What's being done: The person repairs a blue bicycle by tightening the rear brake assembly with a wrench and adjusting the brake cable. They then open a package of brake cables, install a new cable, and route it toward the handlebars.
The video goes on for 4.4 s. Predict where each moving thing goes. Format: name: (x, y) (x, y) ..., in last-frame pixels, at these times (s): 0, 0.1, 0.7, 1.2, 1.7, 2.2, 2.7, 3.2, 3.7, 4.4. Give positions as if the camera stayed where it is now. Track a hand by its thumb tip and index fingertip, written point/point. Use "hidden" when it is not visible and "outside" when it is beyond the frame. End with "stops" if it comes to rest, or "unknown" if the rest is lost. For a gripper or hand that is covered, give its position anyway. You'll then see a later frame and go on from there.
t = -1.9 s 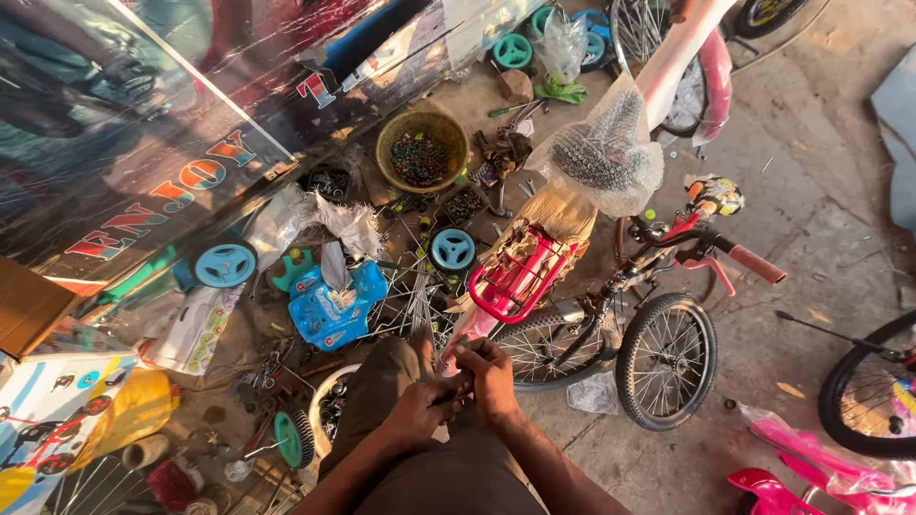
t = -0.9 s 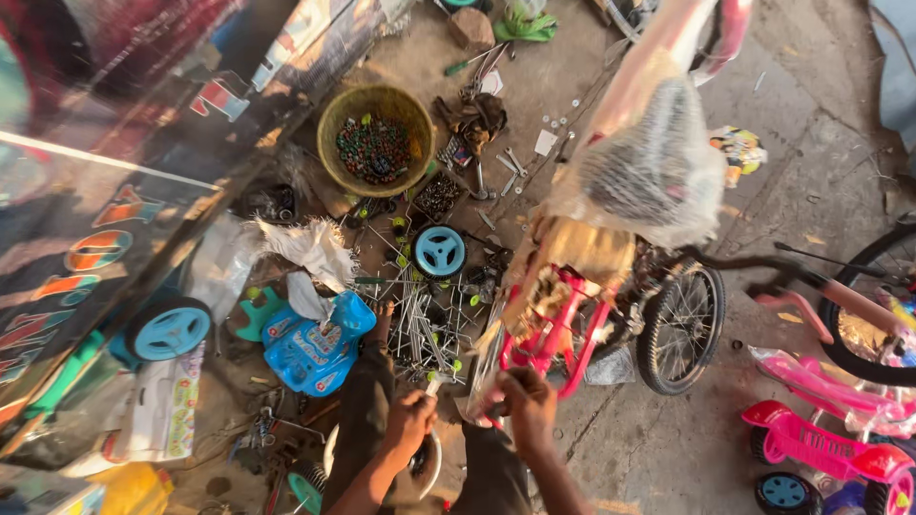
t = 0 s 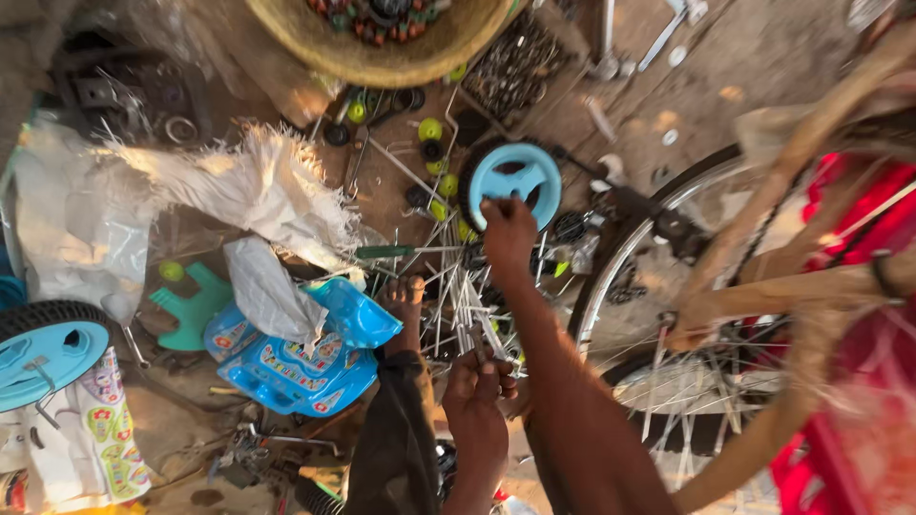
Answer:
light blue training wheel: (512, 183) (512, 185) (501, 195) (535, 220) (542, 214) stops
small silver wrench: (468, 343) (462, 350) (465, 354) (471, 348) (472, 354) (475, 356) (477, 359) (472, 355) (483, 354) (494, 320)
left hand: (489, 360)/(494, 353) (476, 363)/(483, 358) (478, 371)/(483, 365) (484, 368)/(488, 360) (485, 374)/(491, 367) (488, 374)/(493, 369) (487, 376)/(494, 370) (483, 373)/(490, 366) (492, 366)/(493, 359) (494, 349)/(486, 326)
right hand: (481, 188)/(487, 190) (474, 184)/(485, 178) (498, 155)/(527, 124) (543, 201)/(560, 196) (498, 146)/(493, 132) (484, 134)/(481, 118) (482, 137)/(471, 122) (488, 143)/(480, 123) (555, 168)/(563, 149) (511, 255)/(485, 272)

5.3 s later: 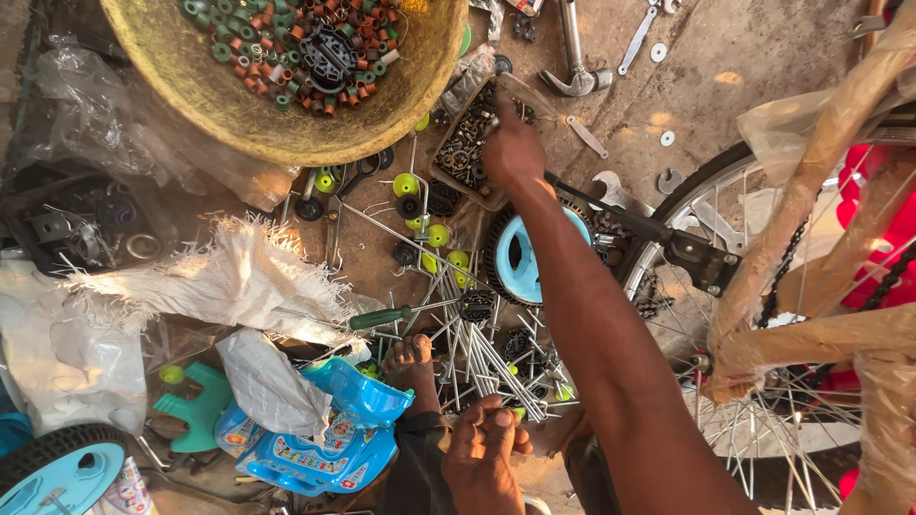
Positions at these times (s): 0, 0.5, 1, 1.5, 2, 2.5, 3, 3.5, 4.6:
left hand: (505, 414)/(499, 402) (514, 416)/(507, 405) (516, 412)/(510, 402) (520, 414)/(513, 403) (519, 421)/(512, 407) (525, 420)/(517, 406) (526, 420)/(517, 408) (526, 422)/(519, 410) (530, 424)/(524, 412)
right hand: (494, 130)/(497, 93) (483, 184)/(468, 143) (487, 192)/(477, 157) (485, 196)/(469, 167) (500, 147)/(519, 104) (470, 176)/(462, 133) (505, 182)/(516, 169) (464, 164)/(463, 137) (436, 197)/(448, 160)

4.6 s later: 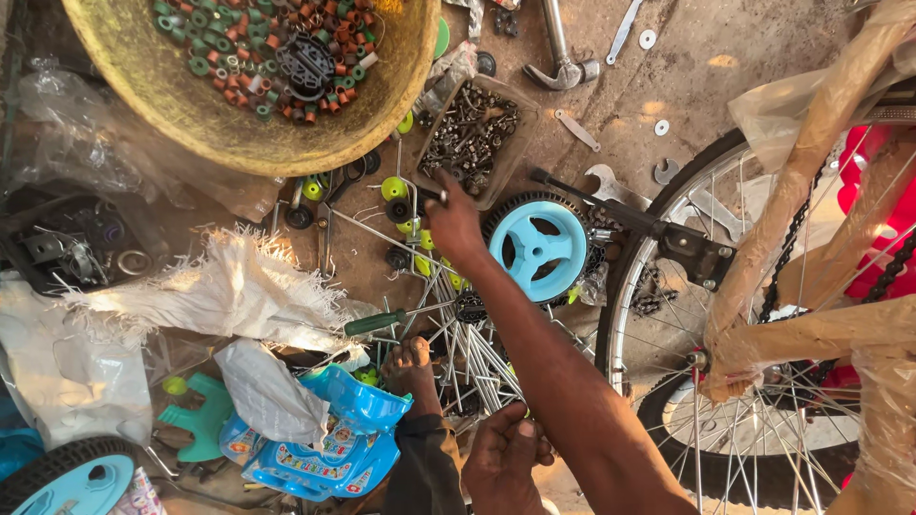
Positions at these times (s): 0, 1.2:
right hand: (425, 197)/(436, 158) (453, 208)/(437, 172)

